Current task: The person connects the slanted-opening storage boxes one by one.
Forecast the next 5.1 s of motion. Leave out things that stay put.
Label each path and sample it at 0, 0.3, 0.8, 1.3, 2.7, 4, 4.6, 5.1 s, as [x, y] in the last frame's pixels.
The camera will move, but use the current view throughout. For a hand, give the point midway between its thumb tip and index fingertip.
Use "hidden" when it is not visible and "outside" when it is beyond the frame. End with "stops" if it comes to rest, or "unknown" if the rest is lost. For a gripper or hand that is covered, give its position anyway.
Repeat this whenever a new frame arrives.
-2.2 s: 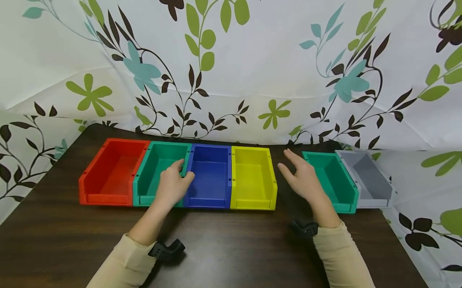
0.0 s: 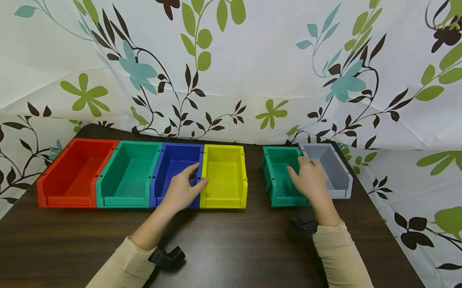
green storage bin: [285, 176] [276, 177] [269, 177] [269, 173] stops
right hand: [294, 163] [288, 163] [286, 163] [287, 161] [289, 157] [286, 157] [264, 160] [249, 167]

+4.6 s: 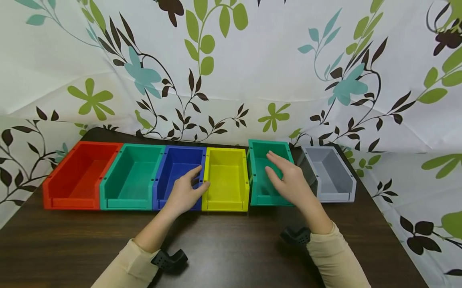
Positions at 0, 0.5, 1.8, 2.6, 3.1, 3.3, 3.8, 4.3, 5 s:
green storage bin: [272, 173] [273, 173] [270, 175] [268, 178] [268, 179] [268, 180] [263, 181] stops
gray storage bin: [327, 174] [327, 174] [327, 174] [327, 174] [327, 174] [327, 174] [327, 174] [326, 175] [317, 172]
left hand: [202, 175] [202, 175] [202, 175] [202, 175] [201, 175] [202, 175] [198, 175] [190, 173] [221, 169]
right hand: [266, 163] [251, 169] [248, 172] [247, 174] [245, 177] [246, 177] [271, 164] [325, 155] [336, 167]

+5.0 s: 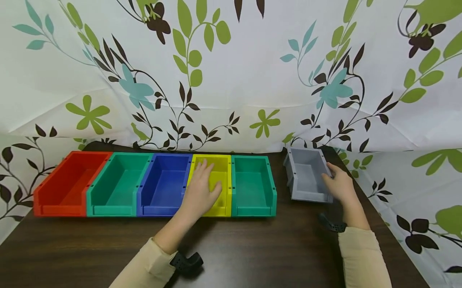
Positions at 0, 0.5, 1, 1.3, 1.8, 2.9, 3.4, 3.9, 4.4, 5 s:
gray storage bin: [309, 174] [298, 175] [299, 176] [300, 175] [299, 175] [297, 177] stops
left hand: [214, 175] [234, 182] unknown
right hand: [328, 169] [318, 169] [319, 170] [321, 170] [320, 170] [315, 166] [309, 161] [290, 164] [278, 169] [277, 170]

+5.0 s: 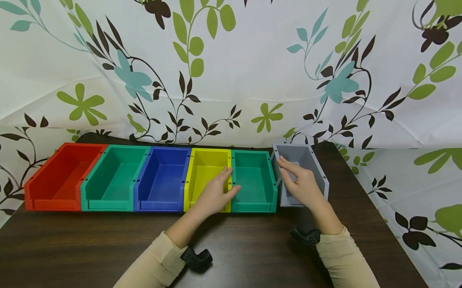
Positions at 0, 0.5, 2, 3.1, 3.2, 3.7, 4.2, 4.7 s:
right hand: [280, 167] [280, 168] [279, 171] [276, 173] [276, 173] stops

